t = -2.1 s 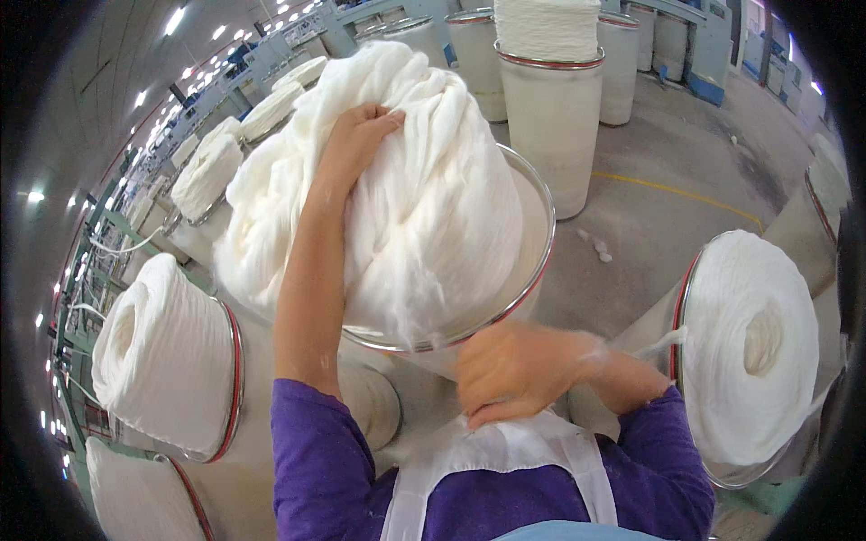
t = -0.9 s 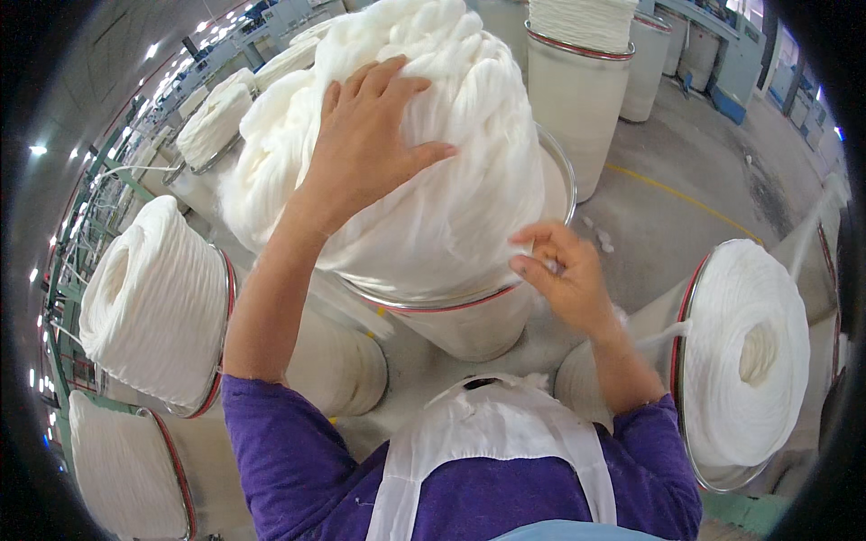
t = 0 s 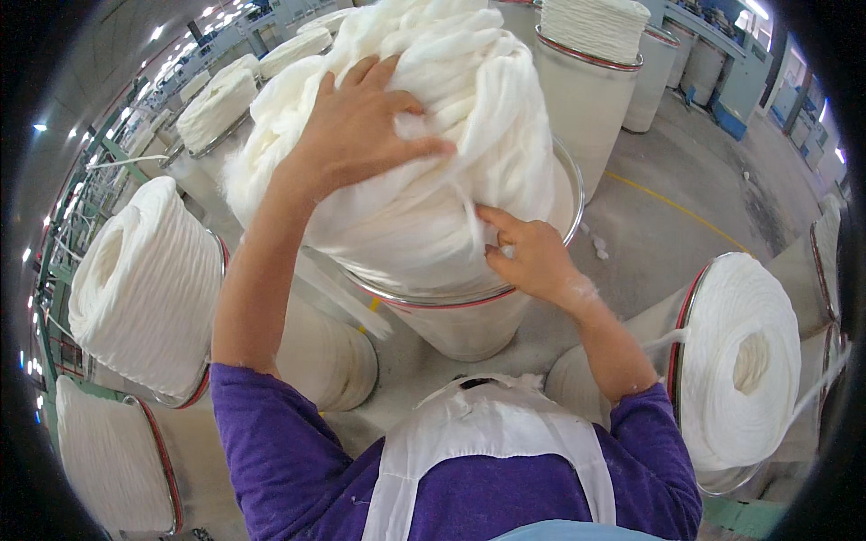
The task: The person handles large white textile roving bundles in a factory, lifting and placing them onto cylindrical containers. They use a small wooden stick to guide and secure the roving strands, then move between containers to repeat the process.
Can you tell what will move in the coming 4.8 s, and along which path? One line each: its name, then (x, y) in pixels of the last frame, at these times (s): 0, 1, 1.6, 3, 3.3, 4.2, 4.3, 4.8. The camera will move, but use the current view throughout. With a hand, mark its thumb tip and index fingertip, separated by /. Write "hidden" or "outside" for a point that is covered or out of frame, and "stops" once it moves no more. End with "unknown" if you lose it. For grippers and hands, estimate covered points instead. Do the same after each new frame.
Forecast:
large white roving bundle: (399, 149) (404, 148) (399, 144) (424, 133) (449, 127) stops
left hand: (411, 140)/(415, 110) (442, 145)/(430, 135) (444, 108)/(410, 116) (457, 64)/(426, 63) (492, 93)/(478, 65) (439, 89)/(470, 73) (472, 92)/(486, 87) (477, 70)/(469, 78)
right hand: (492, 252)/(478, 209) (498, 244)/(472, 205) (493, 226)/(469, 180) (528, 399)/(524, 389) (521, 394)/(522, 391) (547, 129)/(549, 102) (539, 131)/(539, 103) (527, 171)/(542, 130)

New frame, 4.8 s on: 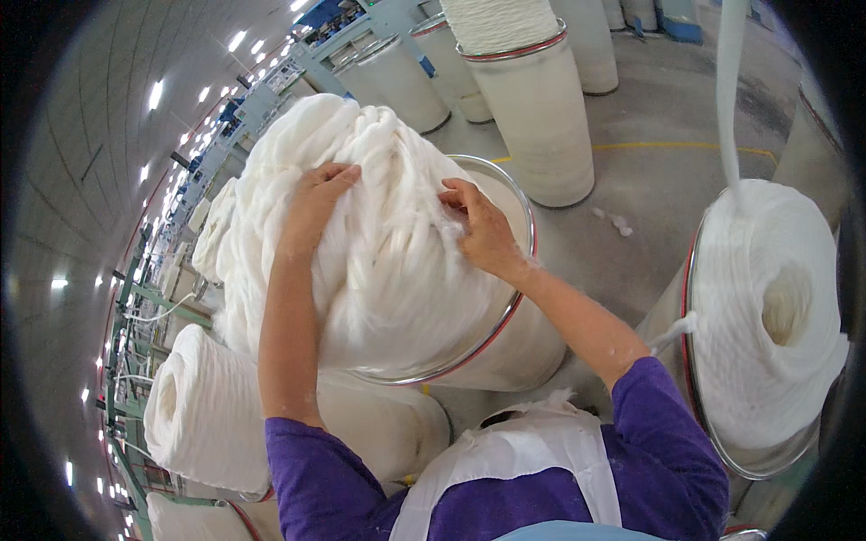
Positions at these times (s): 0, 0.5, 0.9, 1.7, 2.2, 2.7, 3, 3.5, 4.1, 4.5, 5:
large white roving bundle: (359, 237) (351, 241) (349, 242) (333, 245) (340, 244) (343, 241) (334, 245) (349, 244) (351, 240) (356, 240) (362, 244)
left hand: (356, 171)/(360, 176) (323, 179)/(333, 183) (326, 179)/(339, 184) (367, 178)/(353, 191) (340, 174)/(345, 184) (334, 172)/(339, 183) (342, 190)/(349, 175) (383, 168)/(372, 182) (362, 159)/(367, 168) (374, 171)/(377, 168) (383, 176)/(379, 179)
right hand: (454, 229)/(448, 185) (451, 164)/(436, 147) (419, 136)/(402, 136) (394, 228)/(370, 202) (435, 360)/(435, 340) (409, 396)/(393, 378) (421, 302)/(428, 275) (462, 201)/(455, 201) (484, 232)/(467, 224) (496, 398)/(485, 391) (440, 224)/(455, 203)

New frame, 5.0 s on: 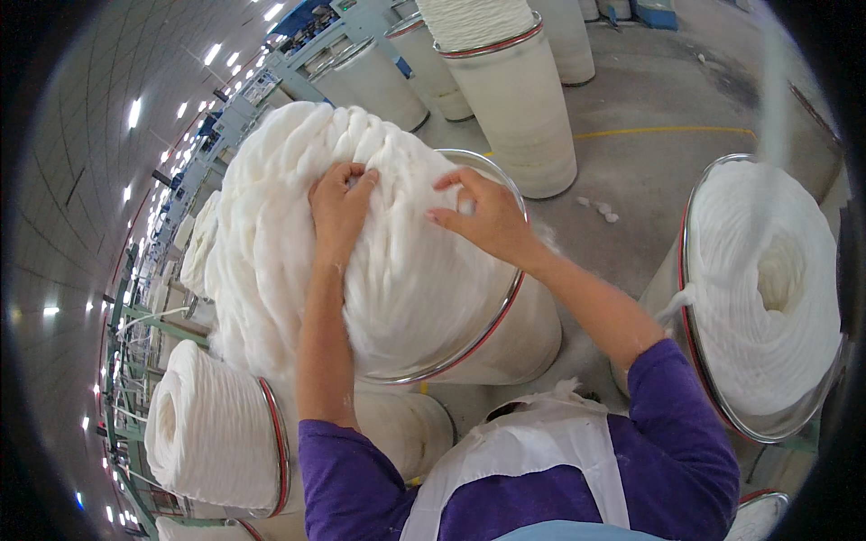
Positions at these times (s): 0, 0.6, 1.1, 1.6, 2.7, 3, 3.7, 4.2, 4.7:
large white roving bundle: (355, 243) (348, 239) (348, 239) (324, 250) (306, 288) (312, 273) (344, 233) (359, 220) (342, 205)
cylindrical can with red rim: (498, 341) (498, 341) (498, 341) (493, 344) (399, 394) (408, 394) (447, 363) (439, 365) (453, 340)
left hand: (372, 173)/(367, 177) (357, 171)/(360, 176) (360, 172)/(363, 177) (493, 335)/(484, 311) (360, 405)/(343, 396) (368, 363)/(359, 359) (390, 383)/(376, 371) (503, 333)/(485, 326) (580, 286)/(566, 276)
right hand: (433, 217)/(447, 196) (415, 305)/(413, 285) (408, 304)/(401, 289) (537, 360)/(536, 358) (396, 453)/(402, 442) (466, 438)/(474, 431) (558, 457)/(560, 451) (562, 326)/(567, 303) (261, 206)/(251, 170)

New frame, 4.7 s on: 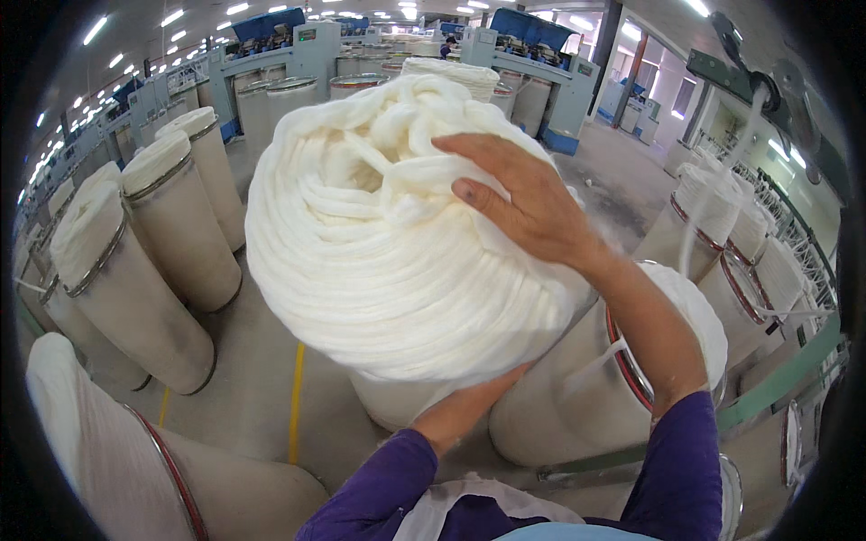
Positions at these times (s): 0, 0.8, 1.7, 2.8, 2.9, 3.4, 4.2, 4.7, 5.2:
large white roving bundle: (413, 230) (416, 230) (431, 226) (432, 209) stops
cylindrical can with red rim: (403, 399) (438, 388) hidden (456, 349) stops
long white roving strand: (426, 173) (447, 173) (524, 205) (497, 336) (496, 338) (513, 337) (548, 351) (544, 336) (544, 336)
short white roving strand: (602, 357) (602, 357) (602, 357) (602, 357) (603, 351) (575, 387) (611, 381) (593, 383) (579, 387)
left hand: (534, 347)/(522, 340) (538, 327)/(529, 317) (562, 332)/(561, 316) (490, 437)/(489, 432) (489, 437)/(487, 434) (509, 401)/(512, 403) (484, 443)/(479, 435) (601, 374)/(601, 383) (602, 370)/(602, 376)
right hand: (451, 188)/(434, 144) (499, 121)/(490, 117) (566, 224)/(572, 216) (558, 389)/(559, 379) (564, 389)/(565, 380) (574, 397)/(576, 399) (569, 439)/(570, 425) (574, 447)/(579, 435) (541, 439)/(534, 447)

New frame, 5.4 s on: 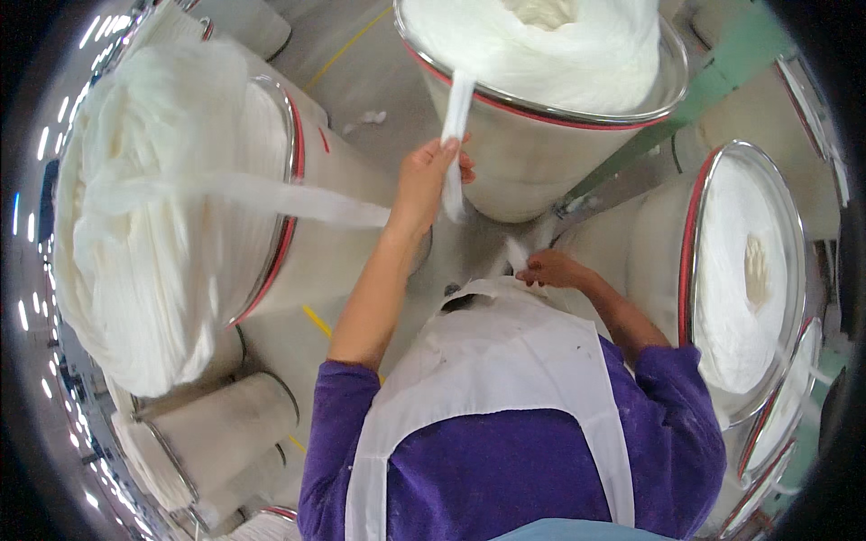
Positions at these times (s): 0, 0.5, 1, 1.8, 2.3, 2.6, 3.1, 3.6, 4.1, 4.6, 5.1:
long white roving strand: (304, 200) (309, 204) (318, 197) (314, 203) (322, 224) (312, 211) (306, 198) (309, 201) (303, 199) (306, 206) (288, 224)
short white roving strand: (455, 135) (467, 110) (467, 110) (467, 110) (466, 97) (429, 149) (431, 73) (427, 86) (425, 105) (443, 106) (455, 105)
left hand: (457, 149)/(467, 147) (384, 231)/(367, 219) (393, 212)/(412, 226) (398, 246)/(409, 230) (440, 265)/(451, 265) (406, 222)/(426, 216) (392, 112)/(417, 105) (401, 120)/(397, 102) (360, 105)/(374, 91) (416, 96)/(386, 70) (450, 95)/(442, 61)
right hand: (521, 276)/(531, 276) (531, 290)/(534, 278) (443, 272)/(455, 265) (535, 288)/(538, 273) (474, 139)/(462, 125) (449, 146)/(455, 142) (446, 103)/(445, 107) (436, 119)/(437, 105) (442, 108)/(447, 129) (469, 119)/(465, 115) (442, 288)/(433, 273)

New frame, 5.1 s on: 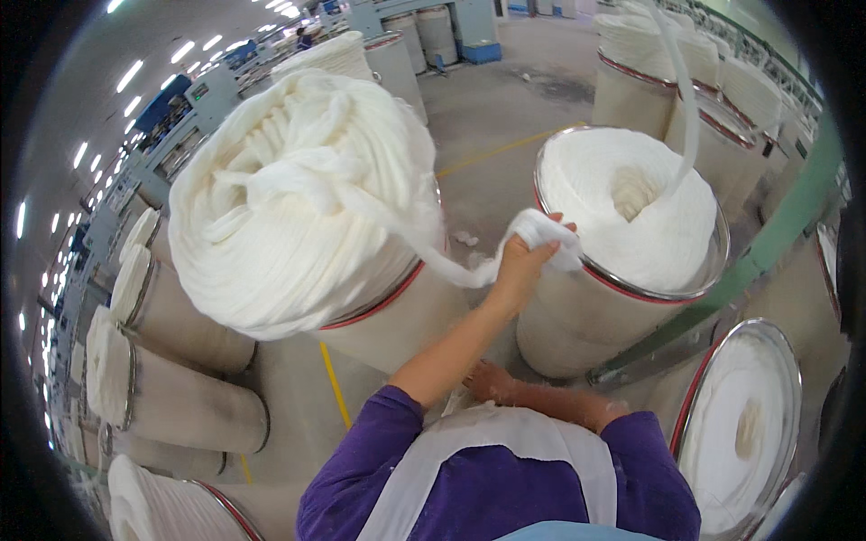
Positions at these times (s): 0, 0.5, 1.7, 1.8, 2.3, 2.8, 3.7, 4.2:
long white roving strand: (453, 270) (451, 268) (460, 266) (459, 267) (465, 267) (471, 260) (509, 196) (493, 207)
short white roving strand: (562, 250) (555, 246) (587, 257) (583, 258) (584, 262) (581, 256) (579, 237) (580, 237)
small wooden stick: (453, 402) (514, 392) (568, 197) (563, 200) (562, 192) (562, 191) (577, 178) (587, 181)
left hand: (558, 242)/(560, 217) (553, 249)/(559, 223) (590, 264)/(588, 242) (589, 266)/(585, 244) (588, 267)/(588, 252) (581, 254)/(586, 243) (581, 231)/(581, 237) (590, 243)/(589, 242)
right hand: (475, 396)/(473, 381) (540, 390)/(531, 388) (554, 187)/(551, 201) (555, 198)/(551, 209) (568, 223)/(565, 213) (566, 232)/(569, 211) (577, 214)/(568, 199) (576, 220)/(586, 207)

